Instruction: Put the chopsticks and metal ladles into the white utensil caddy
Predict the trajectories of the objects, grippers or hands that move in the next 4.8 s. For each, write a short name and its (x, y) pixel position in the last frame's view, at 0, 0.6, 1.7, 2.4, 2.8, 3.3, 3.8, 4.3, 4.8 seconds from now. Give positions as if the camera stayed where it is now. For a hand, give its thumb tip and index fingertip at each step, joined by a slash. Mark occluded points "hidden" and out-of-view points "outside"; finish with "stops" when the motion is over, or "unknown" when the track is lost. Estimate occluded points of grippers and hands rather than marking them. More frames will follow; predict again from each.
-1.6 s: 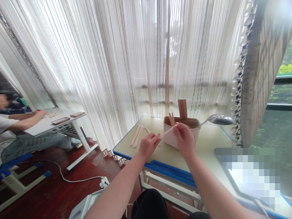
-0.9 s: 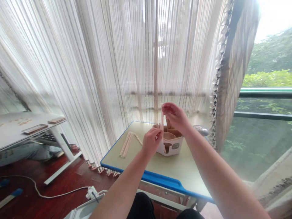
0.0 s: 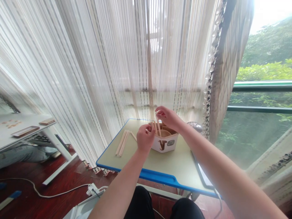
pair of light wooden chopsticks: (158, 126) (155, 129) (153, 129) (153, 129) (153, 129) (153, 129) (153, 129) (153, 129) hidden
pair of light wooden chopsticks: (134, 137) (134, 137) (134, 137) (136, 137) (136, 136) (132, 137) (127, 140) (139, 137) (153, 121)
left hand: (153, 128)/(151, 126) (153, 126)/(154, 125) (123, 147)/(122, 145) (124, 146)/(123, 145) (119, 147)/(120, 143) (120, 148)/(121, 146) (123, 141)/(124, 138) (135, 135)/(137, 133) (151, 121)/(151, 120)
right hand: (158, 115)/(156, 113) (155, 123)/(154, 119) (138, 147)/(137, 146) (141, 146)/(140, 141) (142, 146)/(140, 141) (140, 145)/(138, 143) (134, 148)/(132, 147) (145, 151)/(143, 149) (160, 134)/(159, 134)

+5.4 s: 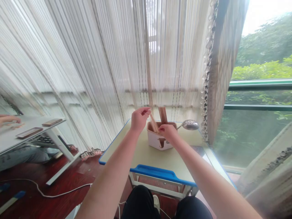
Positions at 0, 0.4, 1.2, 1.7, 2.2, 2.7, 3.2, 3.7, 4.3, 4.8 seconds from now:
pair of light wooden chopsticks: hidden hidden hidden hidden hidden hidden (126, 139) (133, 138) (126, 136) (123, 136)
left hand: (150, 111)/(150, 108) (154, 110)/(153, 110) (155, 118)/(155, 119) (155, 122)/(154, 120) (156, 125)/(154, 125) (133, 138)/(130, 135) (123, 146)/(121, 144) (123, 147)/(120, 143) (117, 140)/(116, 139) (120, 134)/(121, 133)
right hand: (160, 130)/(159, 131) (157, 126)/(156, 126) (158, 129)/(158, 131) (158, 127)/(157, 127) (158, 128)/(158, 128) (149, 134)/(147, 129) (128, 147)/(125, 146) (137, 144)/(136, 145) (134, 142)/(132, 140) (130, 143)/(127, 143)

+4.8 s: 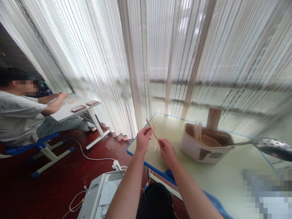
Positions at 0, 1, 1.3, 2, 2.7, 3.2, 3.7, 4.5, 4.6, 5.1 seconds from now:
pair of light wooden chopsticks: (153, 131) (175, 112) (191, 111) (195, 102) (186, 134) (171, 144) (162, 142) (171, 144) (175, 136) (193, 115)
left hand: (152, 129)/(152, 129) (176, 106)/(174, 106) (192, 104)/(190, 104) (195, 119)/(193, 117) (163, 126)/(163, 123) (159, 130)/(159, 129) (157, 127)/(156, 126) (174, 135)/(172, 133) (180, 133)/(178, 130) (197, 106)/(195, 104)
right hand: (161, 142)/(157, 140) (193, 109)/(189, 103) (194, 89)/(189, 84) (210, 80)/(206, 80) (224, 147)/(221, 146) (189, 162)/(186, 163) (177, 173)/(174, 168) (184, 170)/(180, 157) (198, 154)/(191, 146) (197, 89)/(191, 88)

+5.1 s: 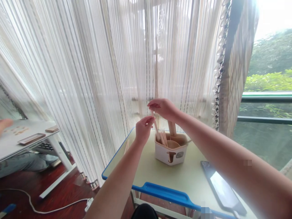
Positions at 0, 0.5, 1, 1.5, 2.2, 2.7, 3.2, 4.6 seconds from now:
pair of light wooden chopsticks: (156, 126) (157, 130) (157, 133) stops
pair of light wooden chopsticks: (133, 159) (133, 159) (133, 159) (133, 159) (131, 152) (132, 146) (121, 150) (137, 146)
left hand: (154, 119)/(154, 118) (156, 127)/(156, 126) (156, 131)/(156, 131) (148, 134)/(148, 133) (122, 154)/(121, 151) (121, 153)/(121, 151) (120, 152)/(121, 150) (137, 142)/(136, 140)
right hand: (150, 108)/(147, 108) (155, 118)/(152, 119) (157, 124)/(154, 126) (157, 127)/(154, 126) (132, 157)/(134, 157) (134, 156)/(135, 159) (127, 161)/(128, 156) (145, 162)/(143, 163)

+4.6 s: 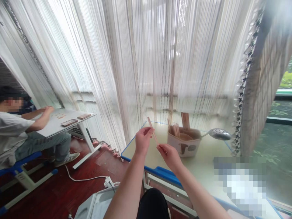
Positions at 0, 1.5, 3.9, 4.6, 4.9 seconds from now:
pair of light wooden chopsticks: (153, 132) (170, 116) (170, 125) stops
left hand: (153, 128)/(152, 128) (170, 110)/(169, 110) (171, 123)/(170, 121) (135, 141)/(135, 138) (137, 141)/(138, 140)
right hand: (159, 147)/(157, 148) (170, 99)/(168, 100) (168, 117)/(167, 115) (141, 145)/(139, 144) (142, 146)/(143, 147)

